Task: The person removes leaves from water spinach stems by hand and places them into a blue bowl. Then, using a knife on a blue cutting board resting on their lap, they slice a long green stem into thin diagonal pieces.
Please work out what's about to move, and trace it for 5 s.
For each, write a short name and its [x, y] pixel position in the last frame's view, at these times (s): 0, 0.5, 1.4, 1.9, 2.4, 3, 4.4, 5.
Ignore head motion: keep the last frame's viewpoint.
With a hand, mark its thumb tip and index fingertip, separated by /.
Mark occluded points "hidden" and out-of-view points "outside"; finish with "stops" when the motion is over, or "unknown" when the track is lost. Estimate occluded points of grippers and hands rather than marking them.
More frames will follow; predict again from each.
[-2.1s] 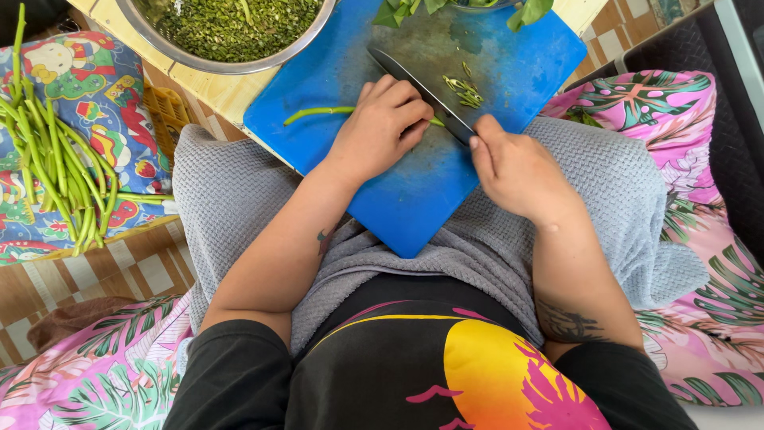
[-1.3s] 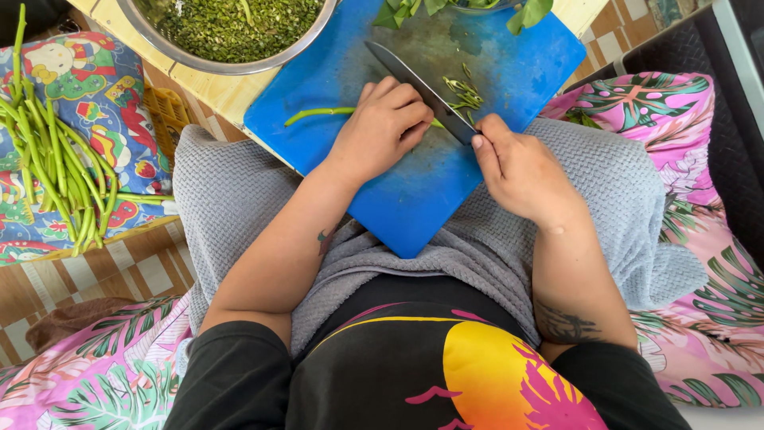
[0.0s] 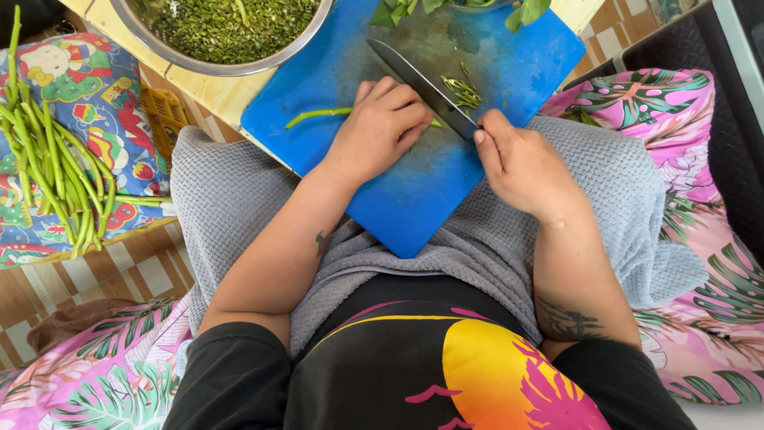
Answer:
kitchen knife with dark blade: [436, 98] [423, 95] [433, 103] [416, 90] [440, 102] [432, 104] [433, 105] [416, 96]
right hand: [477, 134]/[485, 134] [461, 137]/[470, 132] [475, 141]/[483, 141] [455, 130]/[467, 127] [479, 135]/[488, 135] [474, 141]/[482, 141] [476, 142]/[484, 141] [458, 133]/[470, 130]

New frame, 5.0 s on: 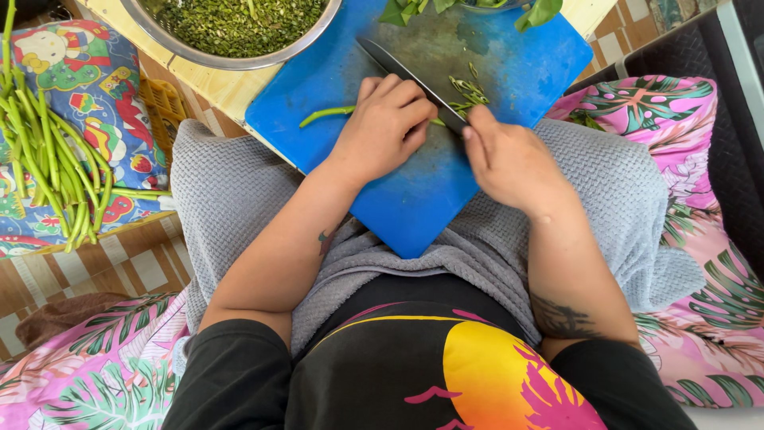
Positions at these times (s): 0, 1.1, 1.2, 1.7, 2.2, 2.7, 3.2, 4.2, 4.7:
kitchen knife with dark blade: [425, 93] [426, 90] [418, 85] [452, 95] [441, 102] [415, 85] [441, 99] [427, 93] [437, 100]
right hand: [466, 132]/[478, 129] [466, 131]/[475, 127] [459, 125]/[469, 122] [491, 134]/[497, 134] [481, 142]/[489, 141] [457, 126]/[467, 122] [484, 136]/[491, 138] [466, 132]/[475, 128] [478, 138]/[486, 137]

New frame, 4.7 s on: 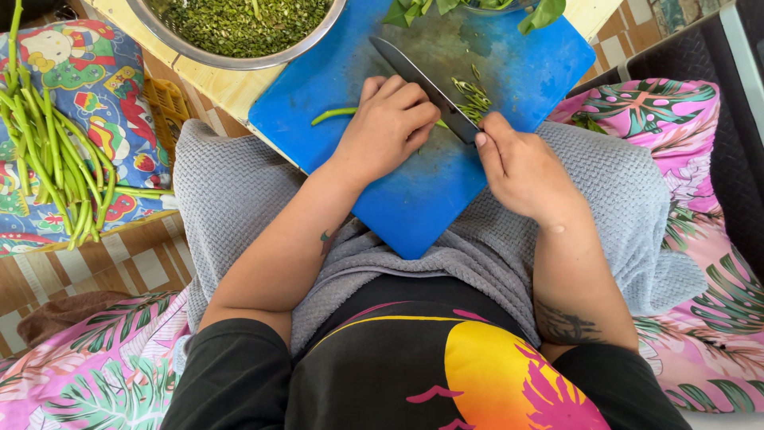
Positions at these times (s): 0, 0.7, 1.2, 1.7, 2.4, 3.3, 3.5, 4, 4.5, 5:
kitchen knife with dark blade: [438, 99] [414, 83] [440, 95] [432, 97] [442, 96] [422, 89] [414, 82] [443, 94] [436, 97] [413, 80]
right hand: [479, 137]/[487, 137] [455, 125]/[464, 121] [482, 134]/[487, 137] [470, 137]/[477, 133] [481, 134]/[490, 134] [461, 131]/[470, 126] [454, 124]/[464, 120] [481, 132]/[487, 132] [475, 138]/[482, 138] [454, 124]/[462, 119]

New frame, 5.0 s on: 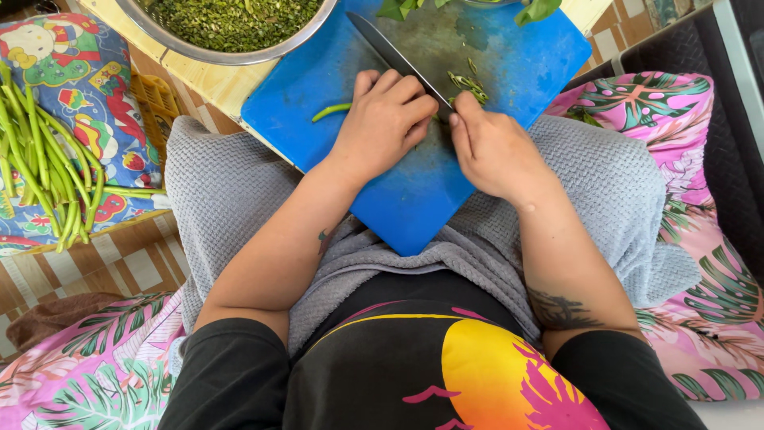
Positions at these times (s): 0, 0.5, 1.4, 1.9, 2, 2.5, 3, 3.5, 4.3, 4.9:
kitchen knife with dark blade: [413, 75] [445, 90] [415, 79] [440, 93] [441, 92] [435, 94] [413, 77] [442, 88] [420, 80] [440, 88]
right hand: [454, 120]/[462, 114] [482, 128]/[489, 128] [457, 122]/[465, 117] [479, 131]/[488, 132] [481, 132]/[488, 132] [476, 134]/[485, 134] [454, 121]/[464, 115] [483, 129]/[491, 131] [461, 121]/[473, 119] [480, 125]/[488, 128]

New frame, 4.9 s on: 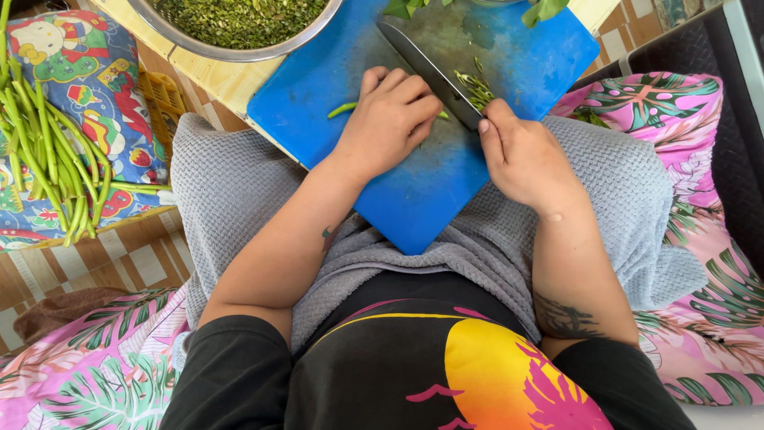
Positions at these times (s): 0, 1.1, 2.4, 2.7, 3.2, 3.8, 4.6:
kitchen knife with dark blade: [442, 85] [416, 74] [418, 77] [422, 80] [437, 89] [428, 82] [439, 88]
right hand: [482, 123]/[490, 125] [457, 116]/[467, 110] [458, 117]/[466, 114] [463, 121]/[472, 119] [479, 129]/[485, 129] [468, 124]/[476, 122] [479, 128]/[487, 129]

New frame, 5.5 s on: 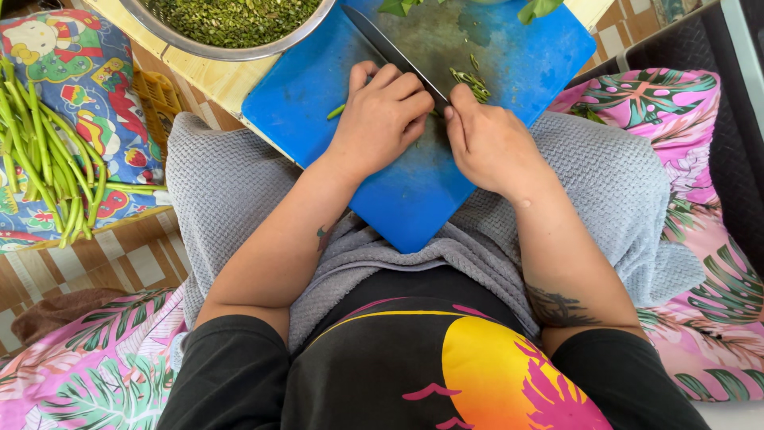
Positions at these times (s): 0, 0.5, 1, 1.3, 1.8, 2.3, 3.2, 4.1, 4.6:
kitchen knife with dark blade: [408, 68] [438, 87] [429, 87] [422, 81] [410, 74] [440, 82] [421, 79] [442, 103] [427, 93]
right hand: [450, 112]/[458, 106] [480, 122]/[490, 124] [471, 128]/[482, 127] [464, 122]/[475, 122] [453, 113]/[463, 112] [480, 121]/[490, 123] [463, 120]/[475, 120] [484, 138]/[493, 126] [465, 140]/[469, 124]

